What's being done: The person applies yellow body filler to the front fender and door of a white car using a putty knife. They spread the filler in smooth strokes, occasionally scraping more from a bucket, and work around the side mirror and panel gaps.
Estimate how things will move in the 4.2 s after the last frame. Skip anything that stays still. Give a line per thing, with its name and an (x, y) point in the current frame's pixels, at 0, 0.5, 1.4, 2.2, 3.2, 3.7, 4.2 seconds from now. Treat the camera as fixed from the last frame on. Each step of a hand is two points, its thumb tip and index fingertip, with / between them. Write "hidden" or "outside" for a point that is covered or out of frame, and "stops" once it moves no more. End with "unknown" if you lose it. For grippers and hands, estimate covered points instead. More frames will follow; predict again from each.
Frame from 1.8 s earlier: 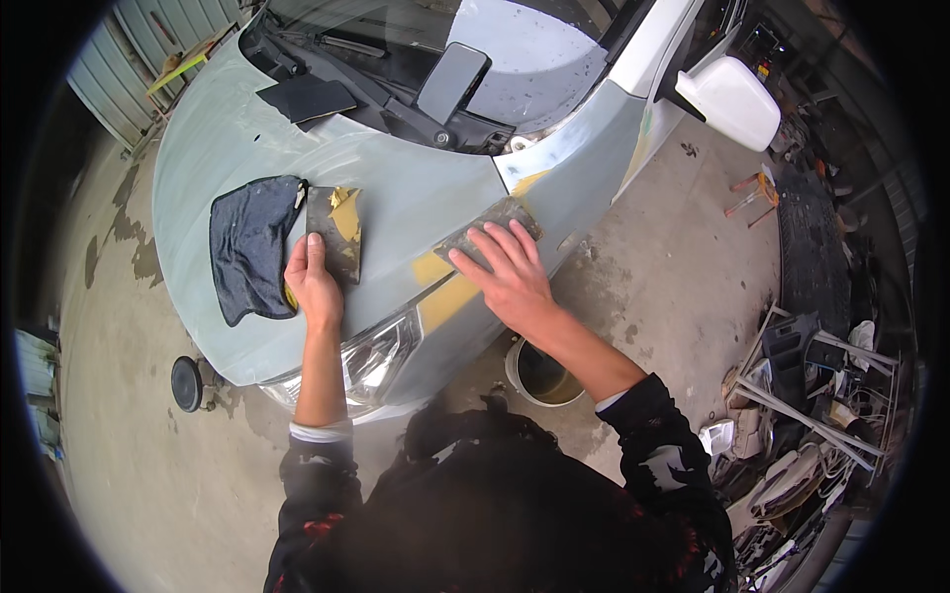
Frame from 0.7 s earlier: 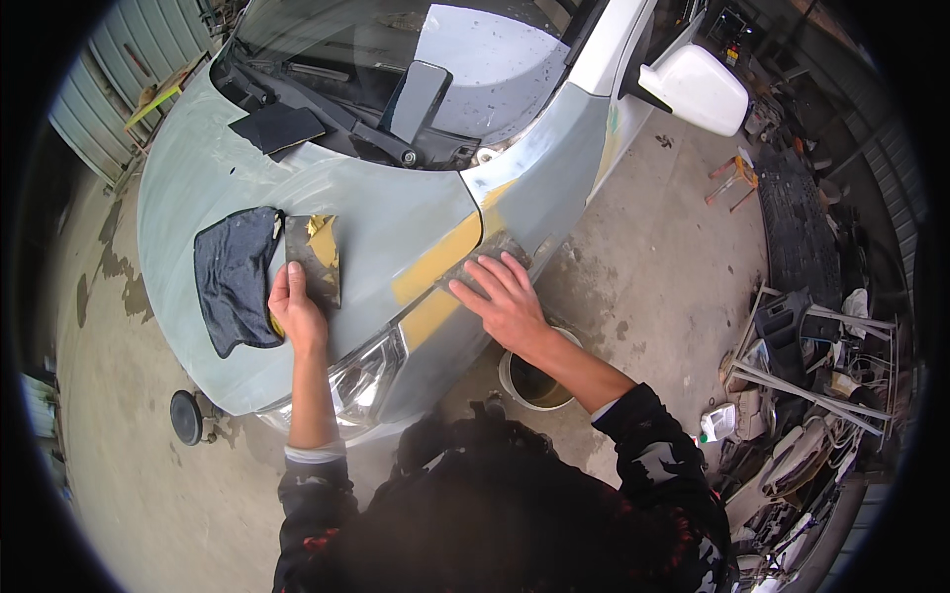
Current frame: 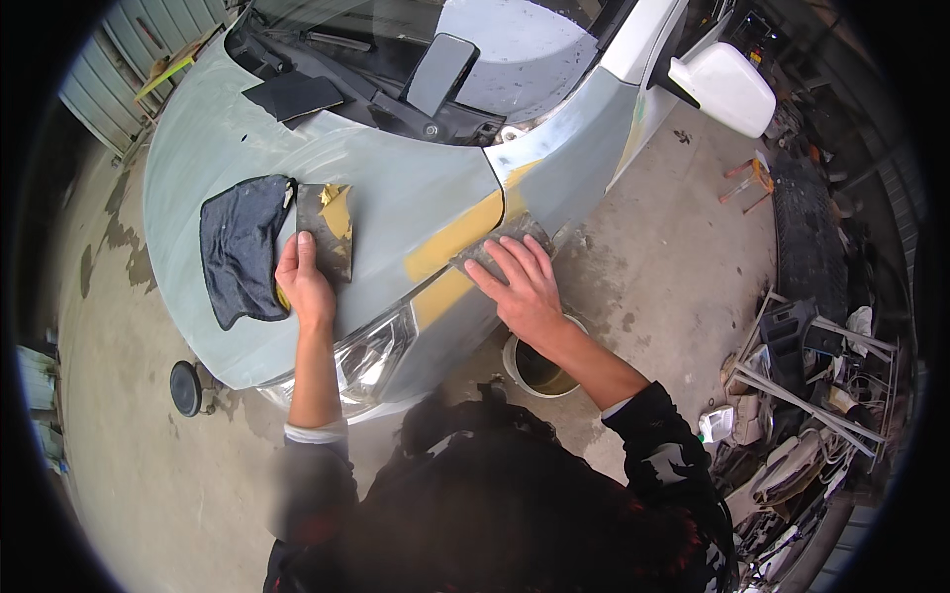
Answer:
gray metal putty spreader: (500, 248) (492, 253) (456, 245) (437, 267) (440, 256) (476, 250) (491, 251)
right hand: (502, 282)/(470, 263) (492, 287)/(461, 269) (462, 285)/(426, 266) (444, 304)/(408, 287) (446, 294)/(410, 274) (476, 287)/(443, 266) (492, 285)/(458, 267)

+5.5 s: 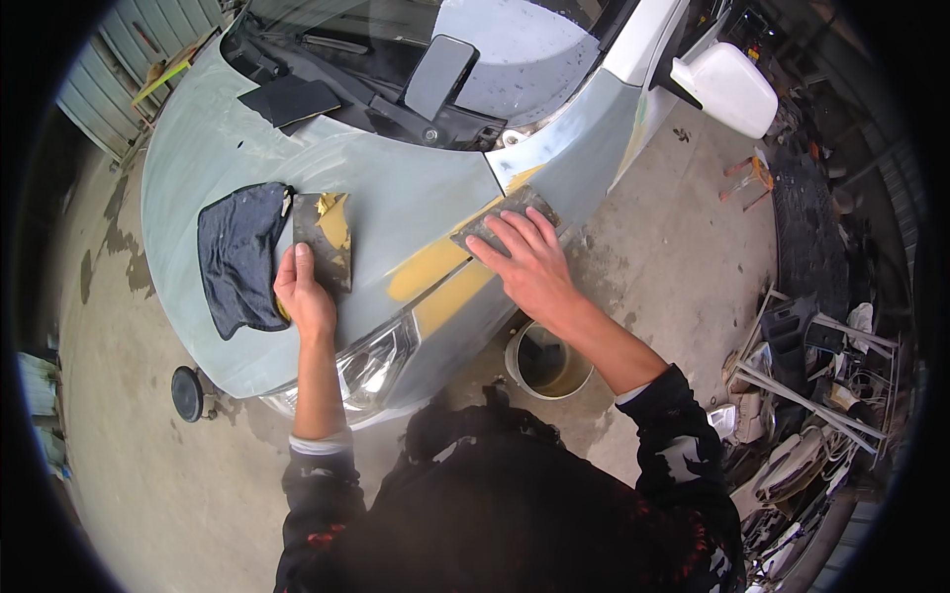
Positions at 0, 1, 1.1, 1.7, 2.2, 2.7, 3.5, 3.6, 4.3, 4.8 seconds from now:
metal scraper plate loaded with yellow filler: (322, 239) (329, 239) (329, 238) (329, 238) (327, 237) (416, 294) (328, 247) (329, 248) (337, 248) (387, 293)
gray metal putty spreader: (503, 221) (519, 193) (514, 179) (523, 175) (531, 236) (503, 311) (510, 215) (510, 209) (498, 140) (486, 314)
left hand: (299, 245)/(314, 242) (304, 246)/(317, 238) (304, 245)/(318, 238) (305, 244)/(320, 239) (303, 242)/(317, 236) (384, 296)/(398, 292) (303, 252)/(317, 247) (305, 252)/(320, 248) (311, 251)/(326, 246) (367, 307)/(386, 288)
right hand: (510, 257)/(474, 238) (521, 227)/(484, 207) (519, 219)/(483, 196) (525, 206)/(488, 184) (533, 263)/(501, 240) (528, 307)/(520, 288) (516, 228)/(518, 230) (513, 227)/(518, 230) (509, 153)/(511, 142) (509, 315)/(497, 298)

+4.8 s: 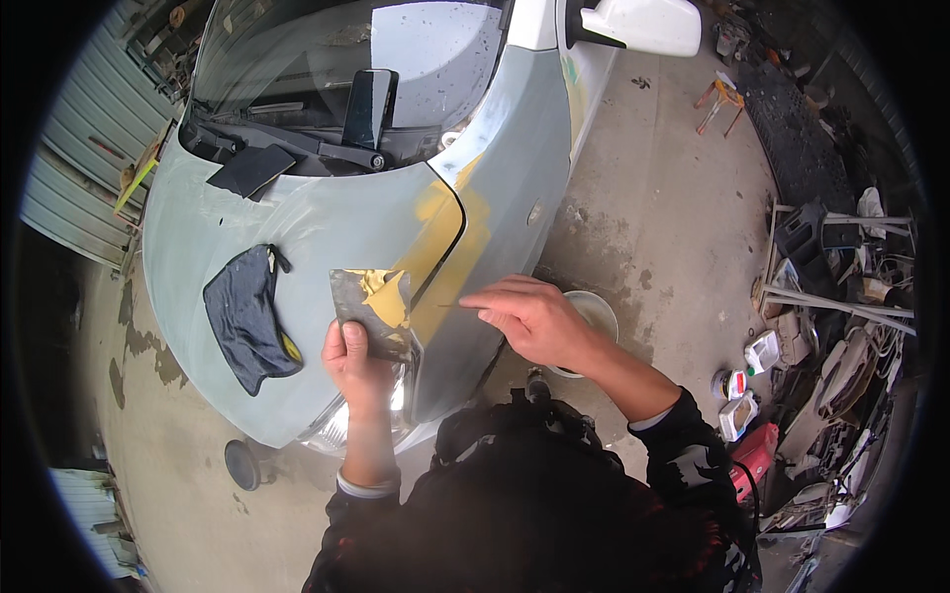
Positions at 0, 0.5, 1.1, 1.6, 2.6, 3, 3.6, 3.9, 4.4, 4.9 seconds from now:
metal scraper plate loaded with yellow filler: (371, 311) (402, 347) (379, 379) (414, 355) (452, 329) (454, 313) (581, 258) (633, 229) (628, 198) (607, 174)
gray metal putty spreader: (460, 305) (508, 278) (479, 213) (450, 299) (531, 194) (519, 214) (624, 214) (667, 222) (668, 188) (643, 154)
left hand: (355, 328)/(371, 308) (378, 343)/(392, 332) (358, 385)/(363, 357) (396, 367)/(402, 351) (432, 340)/(436, 326) (430, 322)/(435, 312) (559, 264)/(561, 260) (624, 234)/(624, 231) (621, 204)/(613, 199) (603, 182)/(596, 175)
right hand: (481, 300)/(467, 288) (513, 269)/(511, 258) (475, 236)/(457, 217) (473, 311)/(457, 293) (534, 225)/(513, 211) (529, 249)/(502, 237) (644, 224)/(630, 202) (671, 202)/(654, 194) (665, 186)/(655, 174) (642, 186)/(633, 170)

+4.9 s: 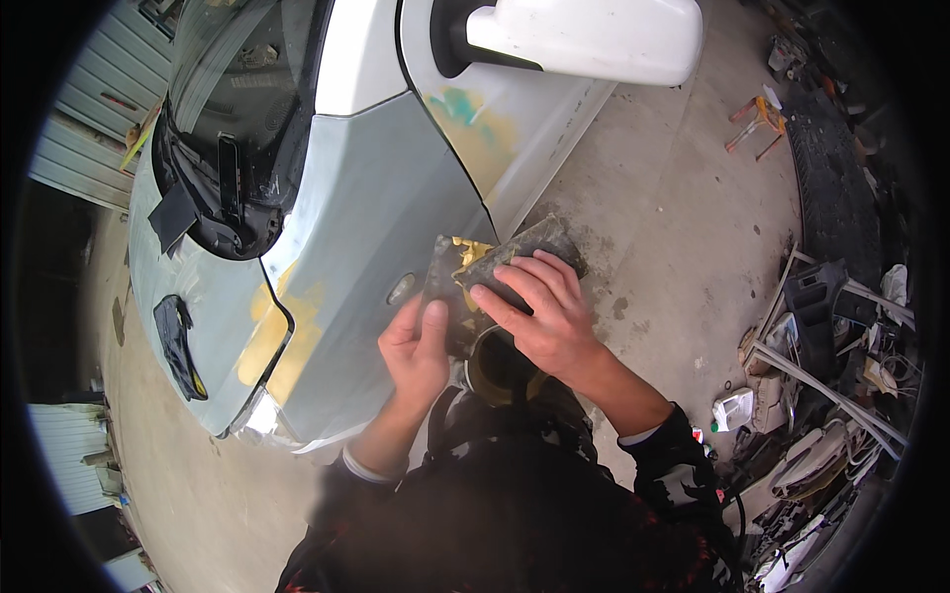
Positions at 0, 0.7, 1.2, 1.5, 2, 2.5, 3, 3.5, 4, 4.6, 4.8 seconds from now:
metal scraper plate loaded with yellow filler: (454, 285) (316, 136) (327, 139) (330, 138) (327, 139) (328, 138) stops
gray metal putty spreader: (518, 259) (491, 112) (493, 133) (481, 110) (498, 147) (506, 158) (473, 118) (482, 121) (480, 119) (468, 116) (479, 126)
left hand: (436, 303)/(441, 283) (294, 150)/(304, 168) (302, 152)/(310, 168) (303, 152)/(311, 169) (299, 156)/(312, 173) (304, 153)/(310, 167) stops
right hand: (503, 306)/(480, 293) (491, 144)/(463, 133) (492, 161)/(467, 157) (481, 140)/(452, 134) (496, 174)/(474, 172) (505, 181)/(483, 178) (475, 145)/(442, 131) (484, 145)/(450, 130) (479, 142)/(446, 121) (469, 144)/(434, 121) (480, 152)/(446, 135)

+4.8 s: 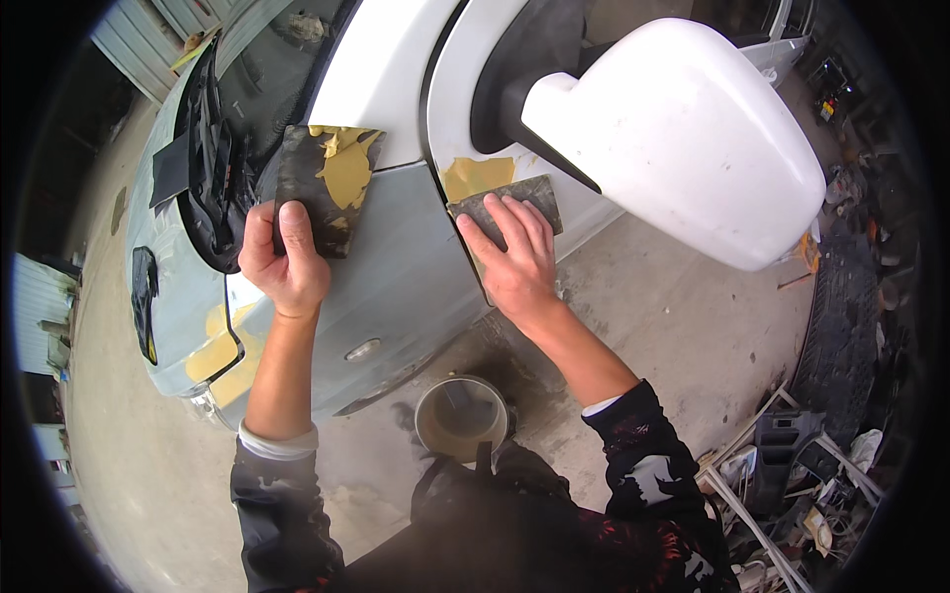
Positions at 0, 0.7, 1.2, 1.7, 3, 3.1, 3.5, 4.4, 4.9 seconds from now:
gray metal putty spreader: (505, 212) (495, 196) (482, 195) (473, 197) (484, 201) (488, 196) (506, 205) (506, 207) (499, 193)
right hand: (496, 241)/(462, 213) (479, 230)/(452, 186) (460, 223)/(443, 172) (450, 227)/(440, 171) (457, 227)/(455, 176) (457, 223)/(454, 171) (484, 224)/(474, 182) (490, 237)/(464, 210) (485, 220)/(453, 191)

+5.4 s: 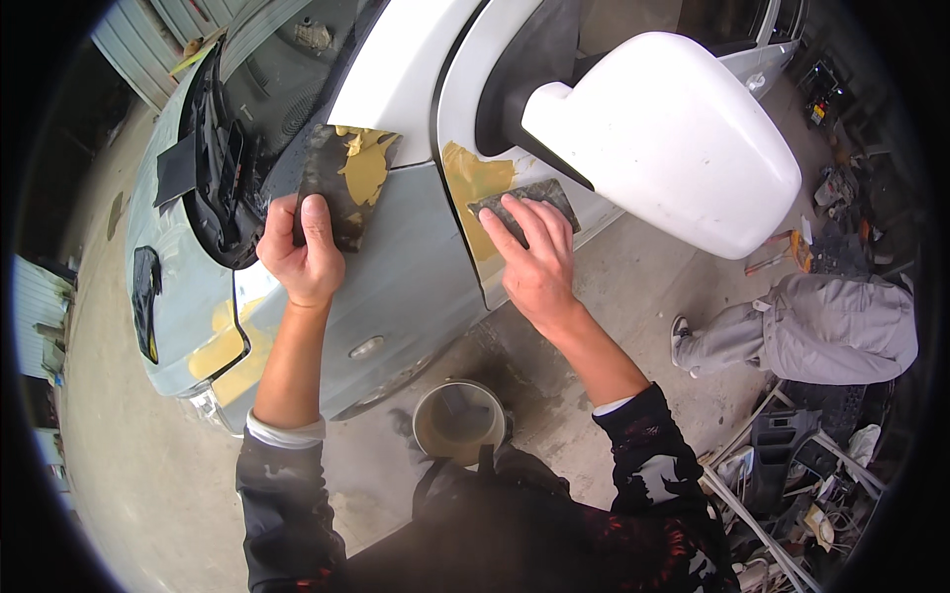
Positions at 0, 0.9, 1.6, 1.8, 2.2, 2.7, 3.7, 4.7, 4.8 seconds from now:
gray metal putty spreader: (522, 213) (490, 179) (516, 223) (525, 236) (515, 198) (514, 185) (505, 208) (530, 204) (527, 209)
right hand: (516, 242)/(487, 211) (479, 215)/(461, 168) (506, 247)/(476, 229) (518, 258)/(489, 241) (506, 225)/(476, 201) (503, 210)/(472, 184) (496, 231)/(466, 211) (522, 231)/(494, 217) (514, 235)/(491, 223)

